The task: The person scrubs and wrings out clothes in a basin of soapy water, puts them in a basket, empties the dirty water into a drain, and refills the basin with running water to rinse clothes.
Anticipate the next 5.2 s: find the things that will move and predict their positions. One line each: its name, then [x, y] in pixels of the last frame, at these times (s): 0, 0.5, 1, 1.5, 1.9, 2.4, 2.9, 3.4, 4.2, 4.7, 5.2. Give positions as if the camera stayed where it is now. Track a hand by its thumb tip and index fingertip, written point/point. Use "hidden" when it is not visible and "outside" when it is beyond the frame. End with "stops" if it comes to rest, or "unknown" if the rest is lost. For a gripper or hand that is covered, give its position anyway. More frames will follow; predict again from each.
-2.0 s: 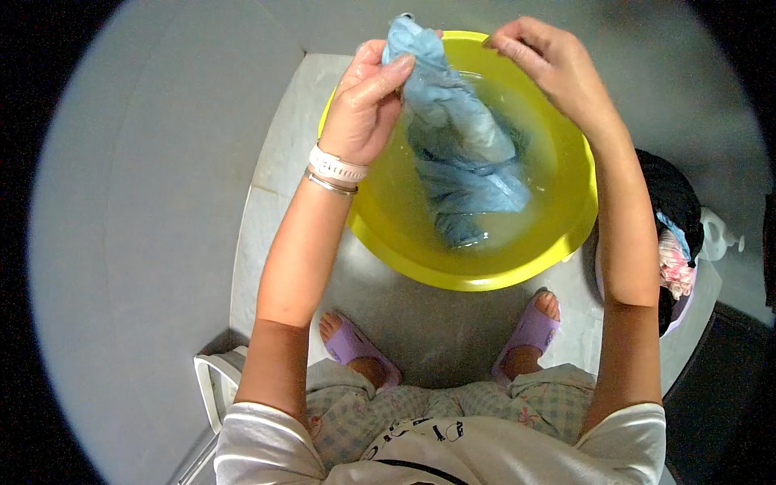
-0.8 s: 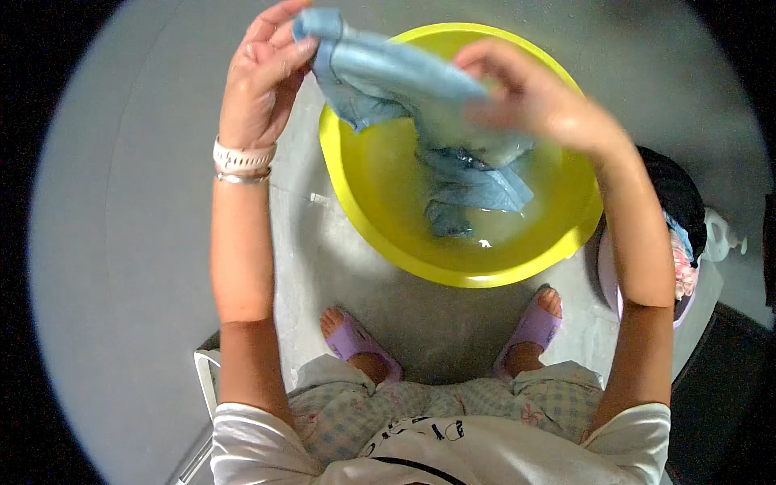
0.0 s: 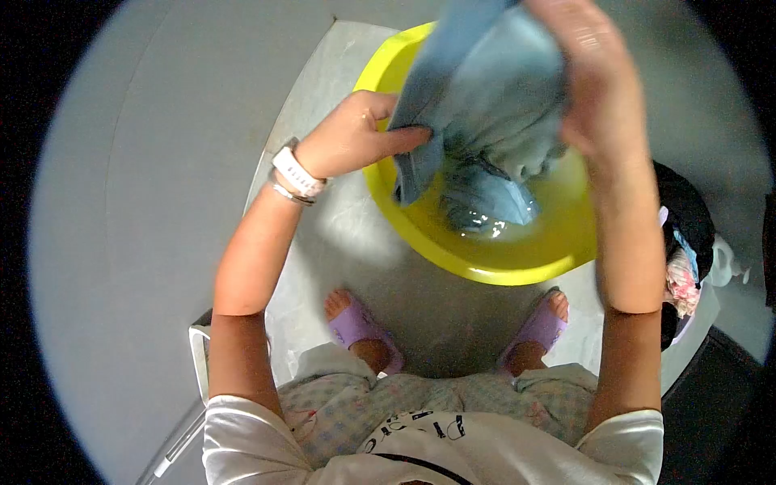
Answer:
light blue garment: [483, 109] [505, 139] [503, 148] [480, 170] [473, 152] [478, 156] [470, 132] [467, 175] [470, 130] [472, 144] [480, 126]
left hand: [415, 142]/[422, 126] [454, 115]/[461, 84] [450, 68]/[465, 69] [459, 90]/[477, 92] [431, 77]/[451, 76] [453, 77]/[475, 83] [399, 90]/[395, 58] [450, 82]/[472, 84] [454, 91]/[459, 82] [464, 89]/[481, 96] [453, 97]/[455, 78]
right hand: outside [574, 95]/[565, 75] [422, 76]/[433, 69] [463, 73]/[468, 70] [487, 67]/[485, 63] [481, 36]/[464, 38] [538, 59]/[520, 57] [437, 77]/[452, 67] [485, 78]/[511, 44] [478, 73]/[487, 77] [511, 90]/[517, 72]

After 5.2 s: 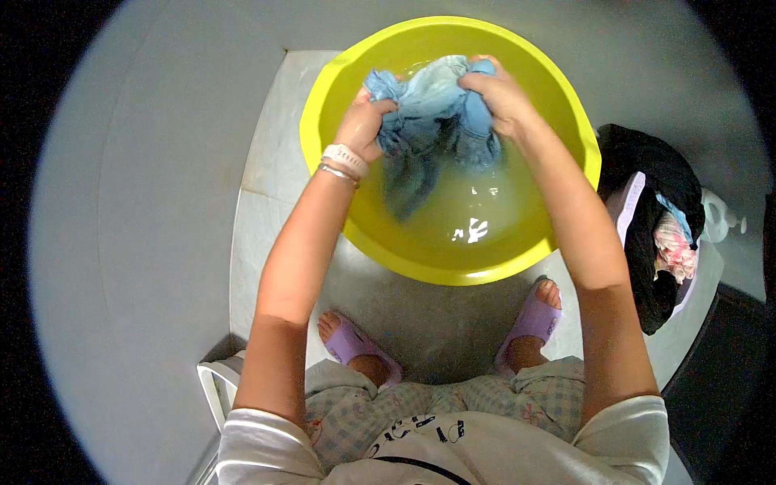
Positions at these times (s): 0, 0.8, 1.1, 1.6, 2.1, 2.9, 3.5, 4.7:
light blue garment: [430, 121] [426, 122] [466, 127] [432, 123] [422, 133] [452, 133] [449, 143] [450, 145]
left hand: [399, 97]/[400, 79] [404, 79]/[425, 79] [383, 87]/[408, 82] [407, 91]/[416, 93] [388, 90]/[414, 86] [433, 116]/[421, 101] [425, 132]/[425, 122] [422, 120]/[419, 103]
right hand: [455, 80]/[460, 63] [428, 61]/[438, 64] [371, 107]/[385, 106] [436, 79]/[451, 84] [397, 76]/[409, 77] [452, 85]/[467, 77] [453, 112]/[447, 96] [450, 106]/[457, 91]

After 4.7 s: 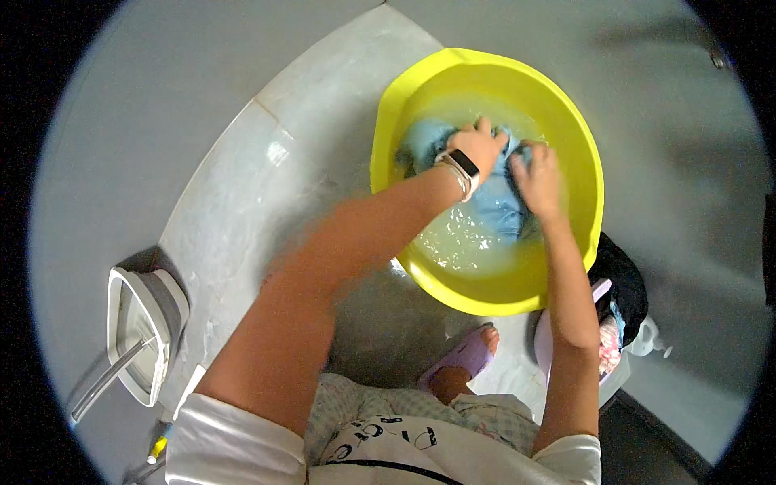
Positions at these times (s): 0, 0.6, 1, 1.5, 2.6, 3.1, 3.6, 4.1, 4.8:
light blue garment: [497, 184] [489, 193] [502, 183] [497, 196] [487, 196] [476, 182] [485, 165] [497, 174] [520, 164]
left hand: [488, 151]/[494, 136] [489, 148]/[487, 141] [506, 130]/[500, 132] [497, 163]/[503, 154] [513, 136]/[501, 139] [459, 153]/[472, 138] [492, 99]/[511, 123] [505, 131]/[501, 129] [494, 128]/[501, 128]
right hand: [518, 157]/[529, 148] [504, 151]/[510, 139] [526, 141]/[523, 137] [519, 152]/[528, 146] [523, 124]/[524, 137] [487, 190]/[486, 166] [499, 143]/[505, 126] [529, 133]/[539, 138] [473, 192]/[476, 187]

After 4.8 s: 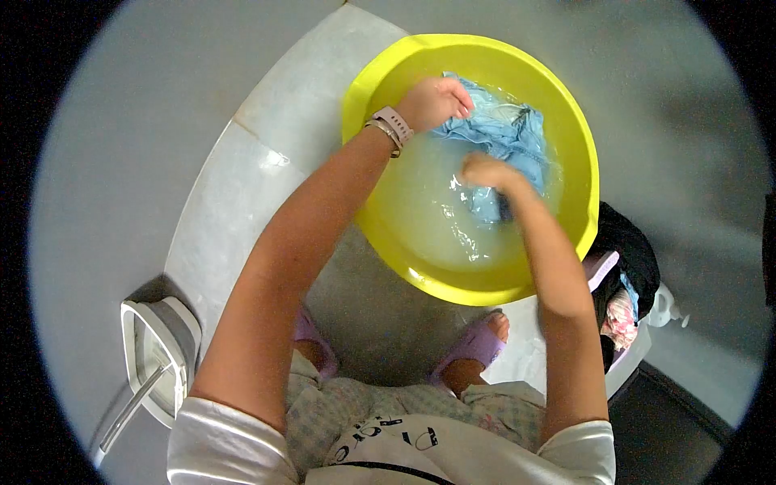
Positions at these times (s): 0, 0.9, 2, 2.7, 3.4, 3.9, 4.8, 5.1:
light blue garment: [500, 139] [474, 139] [463, 164] [456, 180] [466, 161] [473, 161] [467, 178] [482, 176]
left hand: [462, 107]/[470, 106] [441, 109]/[437, 88] [478, 110]/[467, 104] [448, 133]/[448, 111] [478, 109]/[477, 110] [428, 156]/[427, 133] [467, 97]/[476, 106] [496, 127]/[484, 119]
right hand: [456, 176]/[460, 171] [489, 142]/[502, 123] [492, 100]/[508, 110] [466, 139]/[472, 122] [501, 105]/[509, 113] [508, 198]/[515, 193] [446, 104]/[459, 104] [526, 124]/[534, 127]

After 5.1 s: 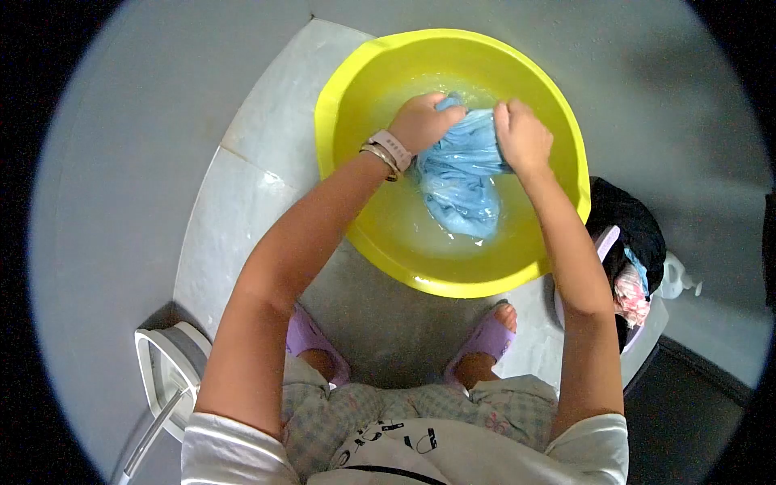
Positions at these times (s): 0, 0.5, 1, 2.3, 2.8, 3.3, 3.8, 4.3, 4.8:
light blue garment: [461, 167] [455, 181] [434, 157] [453, 177] [498, 121] [461, 151] [480, 131] [457, 136] [446, 164]
left hand: [464, 115]/[454, 110] [426, 144]/[425, 138] [406, 81]/[432, 90] [410, 139]/[409, 126] [329, 3]/outside [425, 122]/[417, 92] [525, 73]/[534, 56] [427, 79]/[430, 60] [451, 110]/[459, 108]
right hand: [498, 108]/[508, 110] [462, 167]/[455, 130] [428, 97]/[439, 89] [465, 141]/[480, 131] [679, 110]/[675, 97] [517, 122]/[518, 106] [484, 173]/[486, 111] [511, 106]/[524, 76] [463, 105]/[480, 99]

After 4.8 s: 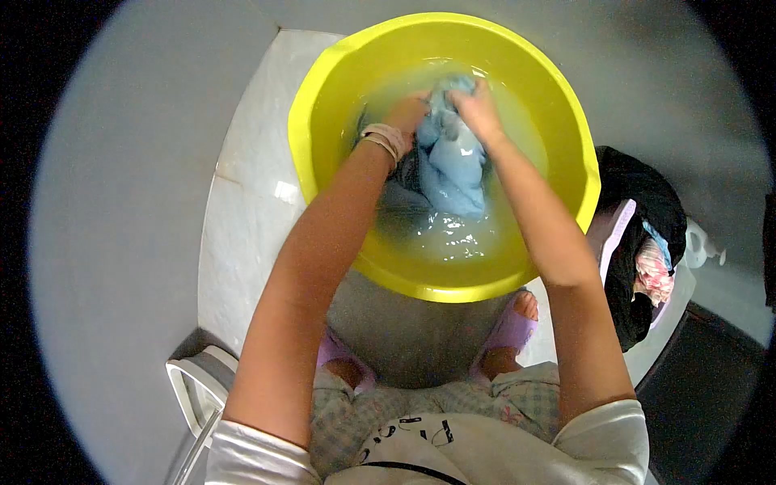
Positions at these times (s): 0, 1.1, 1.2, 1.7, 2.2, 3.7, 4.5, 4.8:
light blue garment: [441, 158] [442, 174] [445, 175] [436, 186] [437, 151] [438, 153] [426, 180] [424, 176]
left hand: [437, 101]/[446, 96] [417, 132]/[419, 114] [425, 135]/[427, 119] [425, 109]/[432, 95] [405, 94]/[391, 80] [408, 100]/[394, 88] [390, 76]/[421, 83] [407, 92]/[422, 98]
right hand: [448, 93]/[467, 82] [455, 132]/[467, 122] [452, 123]/[459, 114] [399, 100]/[417, 93] [469, 94]/[481, 86] [471, 95]/[490, 83] [400, 99]/[410, 85] [417, 92]/[432, 87]

